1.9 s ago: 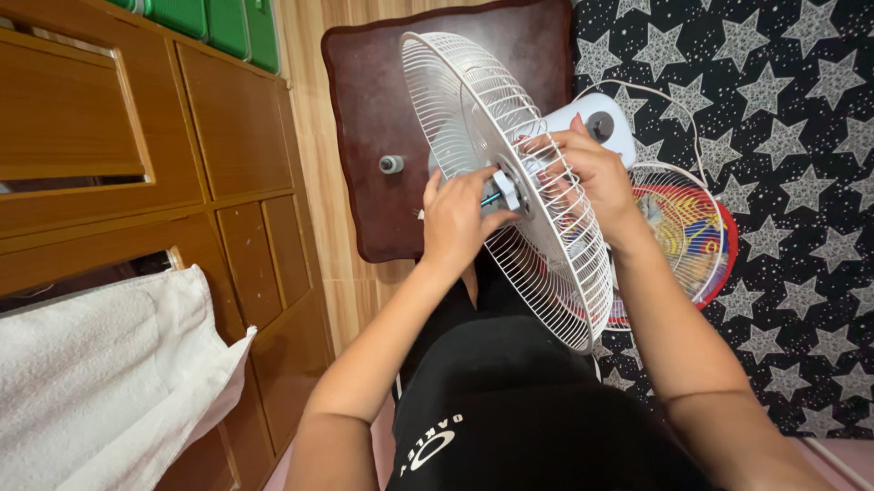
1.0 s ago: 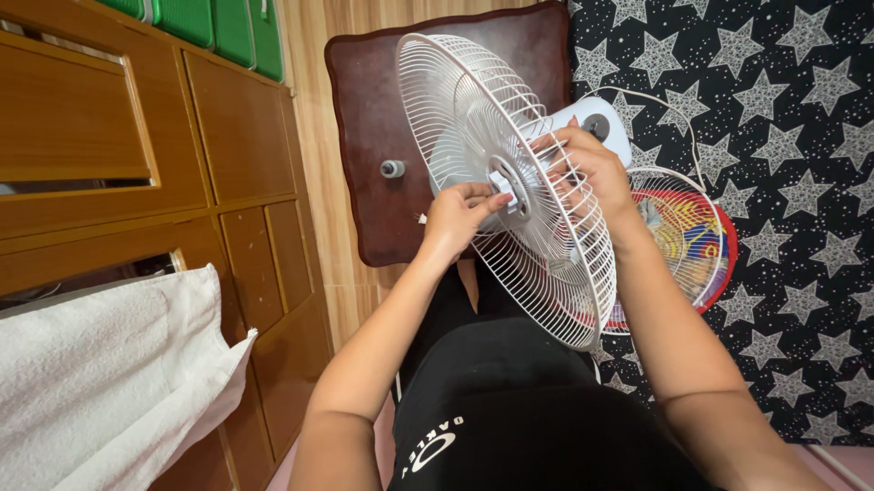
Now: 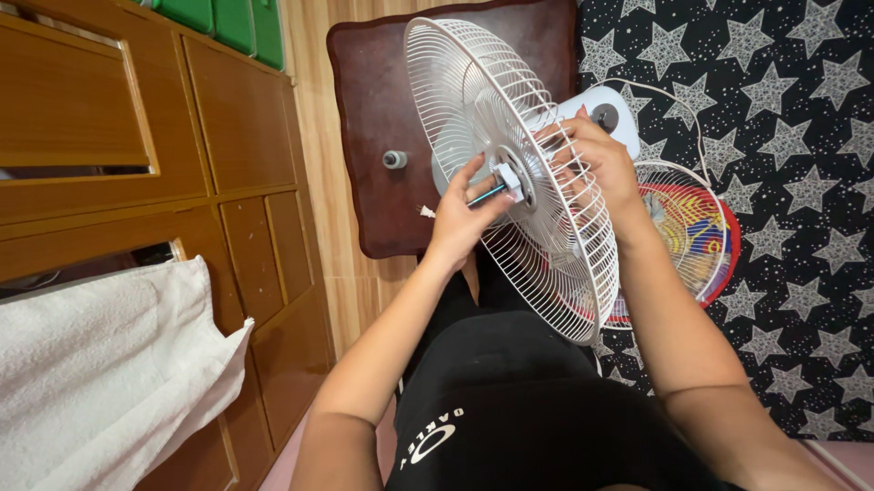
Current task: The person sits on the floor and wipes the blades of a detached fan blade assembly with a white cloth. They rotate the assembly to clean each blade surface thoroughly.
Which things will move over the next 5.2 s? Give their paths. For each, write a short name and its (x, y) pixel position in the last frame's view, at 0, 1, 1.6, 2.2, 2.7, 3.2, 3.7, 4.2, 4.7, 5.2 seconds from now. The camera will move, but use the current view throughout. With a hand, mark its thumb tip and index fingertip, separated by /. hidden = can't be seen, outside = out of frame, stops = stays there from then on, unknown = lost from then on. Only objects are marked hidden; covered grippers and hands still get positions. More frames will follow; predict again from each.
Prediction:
left hand: (511, 199)/(482, 157) (522, 210)/(493, 180) (518, 194)/(493, 177) (522, 204)/(498, 176) (515, 190)/(485, 163) (524, 206)/(495, 171) (505, 175)/(492, 188) (521, 199)/(496, 172) (515, 190)/(486, 162) (523, 202)/(496, 173)

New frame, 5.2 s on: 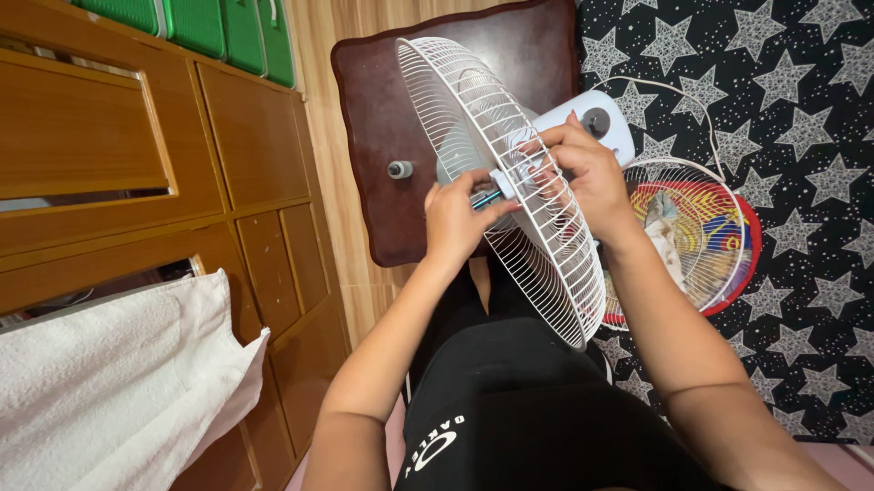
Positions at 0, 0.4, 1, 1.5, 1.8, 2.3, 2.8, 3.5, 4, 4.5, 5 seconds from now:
left hand: (517, 206)/(490, 178) (512, 210)/(492, 167) (516, 208)/(489, 180) (519, 221)/(484, 172) (501, 182)/(491, 186) (520, 199)/(492, 172) (518, 227)/(518, 209) (484, 160)/(491, 188) (519, 220)/(499, 172) (503, 181)/(500, 185) (517, 196)/(495, 186)

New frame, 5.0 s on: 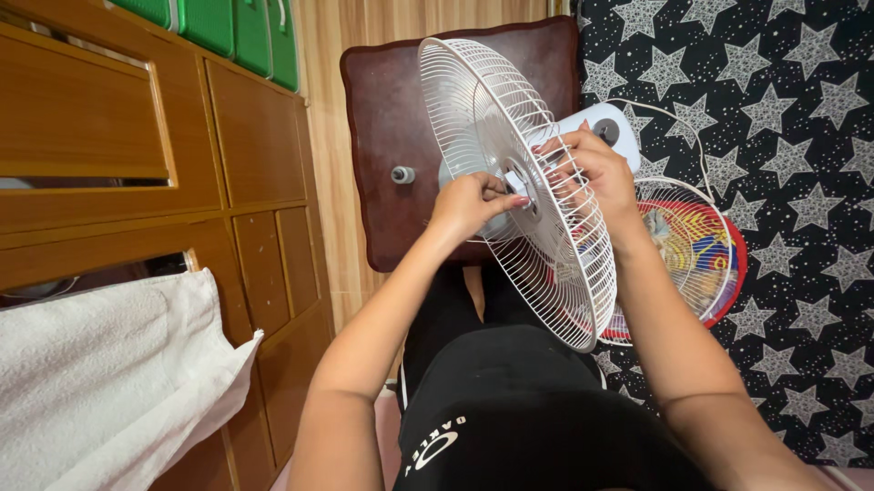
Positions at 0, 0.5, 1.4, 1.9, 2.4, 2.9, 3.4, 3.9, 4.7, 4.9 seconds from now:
left hand: (523, 204)/(501, 194) (517, 212)/(508, 173) (527, 213)/(498, 193) (526, 226)/(494, 177) (517, 182)/(514, 204) (527, 217)/(503, 175) (526, 192)/(510, 203) (521, 193)/(514, 208) (516, 215)/(508, 173) (511, 192)/(513, 178)
right hand: (550, 181)/(554, 182) (549, 174)/(547, 176) (552, 169)/(543, 171) (549, 168)/(540, 171) (552, 169)/(542, 172) (553, 170)/(544, 165) (552, 173)/(553, 178) (555, 170)/(545, 174) stops

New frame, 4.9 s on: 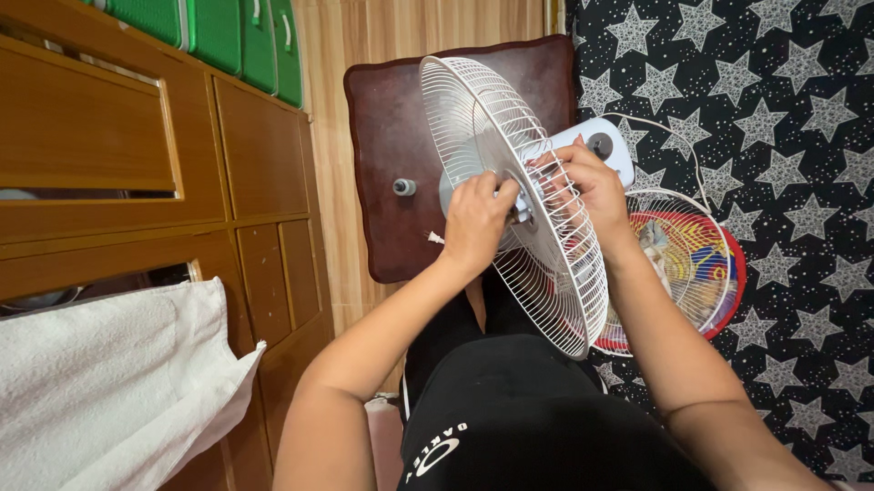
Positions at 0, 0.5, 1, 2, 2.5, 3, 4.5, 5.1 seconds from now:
left hand: (508, 202)/(510, 189) (527, 232)/(492, 194) (521, 195)/(519, 211) (529, 230)/(492, 203) (520, 225)/(499, 202) (526, 231)/(489, 203) (517, 222)/(490, 204) (519, 226)/(487, 196)
right hand: (545, 182)/(539, 182) (545, 180)/(539, 183) (552, 180)/(545, 185) (550, 181)/(545, 187) (548, 180)/(539, 181) (549, 175)/(545, 181) (534, 177)/(530, 148) (532, 172)/(533, 144)

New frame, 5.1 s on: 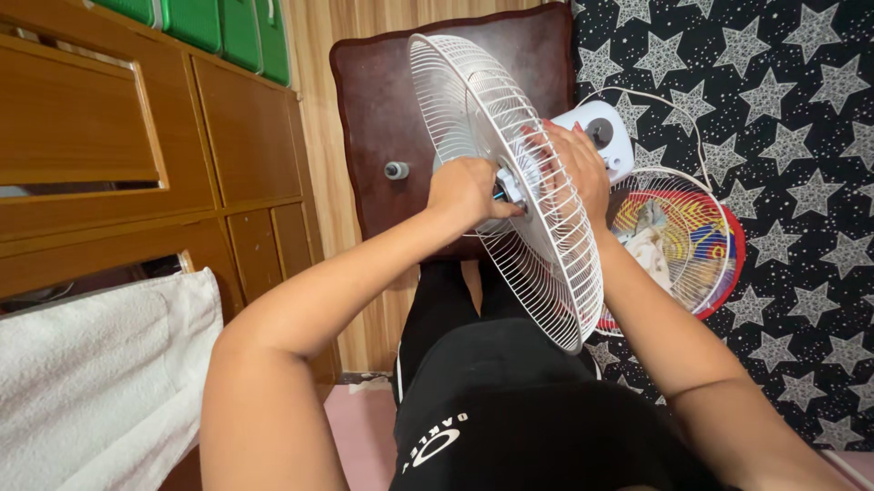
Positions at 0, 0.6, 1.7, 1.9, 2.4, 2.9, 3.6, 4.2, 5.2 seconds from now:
white plastic lock nut: (509, 185) (508, 188) (555, 245) stops
stained white cloth: (646, 254) (646, 254) (646, 254) (646, 254) (646, 254) (646, 254) (646, 254) (646, 252) (673, 317)
left hand: (518, 217)/(485, 186) (515, 215)/(487, 188) (446, 251)/(456, 234) (452, 302)/(468, 290) (541, 407)/(559, 399) (667, 419)/(677, 409) (660, 332)/(660, 325) (647, 327)/(645, 320) (738, 372)/(713, 315)
right hand: (532, 163)/(533, 134) (537, 154)/(539, 131) (603, 257)/(624, 241) (619, 294)/(645, 283) (629, 372)/(651, 358) (710, 385)/(727, 372) (691, 299)/(686, 296) (684, 283)/(677, 281) (774, 337)/(762, 335)

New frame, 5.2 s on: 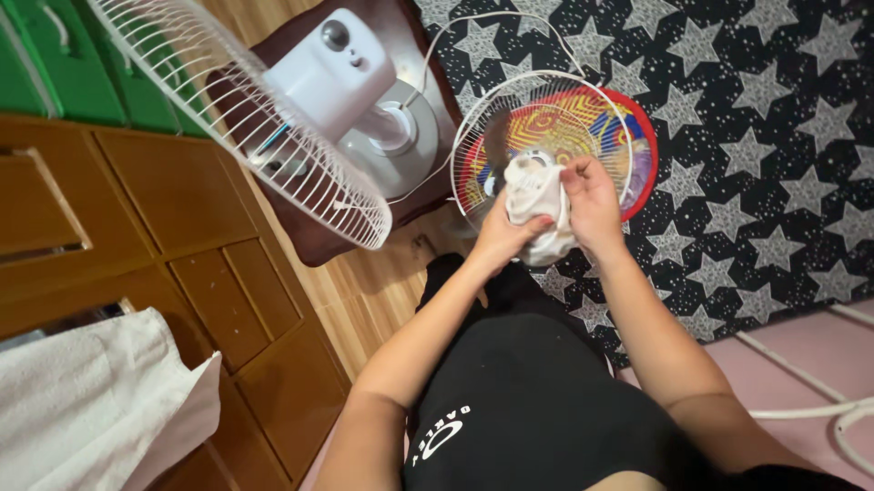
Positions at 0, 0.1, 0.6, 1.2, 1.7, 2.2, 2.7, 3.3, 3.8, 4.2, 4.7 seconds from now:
stained white cloth: (538, 207) (534, 218) (501, 247) (397, 278) (316, 262) (292, 258) (293, 253) (302, 231) (289, 228) (287, 225) (287, 219)
small dark bottle with grey cap: (291, 166) (291, 166) (291, 166) (291, 166) (291, 166) (291, 166) (300, 183) (272, 197) (235, 241) (242, 242) (244, 247)
left hand: (552, 220)/(528, 178) (540, 223)/(530, 203) (472, 240)/(484, 241) (381, 306)/(372, 271) (275, 279)/(278, 264) (244, 261)/(243, 251) (237, 254)/(245, 245) (231, 244)/(255, 232) (216, 243)/(239, 226) (212, 243)/(237, 227) (206, 244)/(236, 226)
right hand: (566, 170)/(563, 175) (550, 182)/(554, 181) (499, 237)/(498, 228) (369, 269)/(377, 266) (280, 230)/(279, 228) (293, 199)/(296, 160) (292, 194)/(290, 172) (256, 219)/(265, 169) (225, 260)/(207, 228) (232, 261)/(216, 231) (241, 270)/(215, 235)

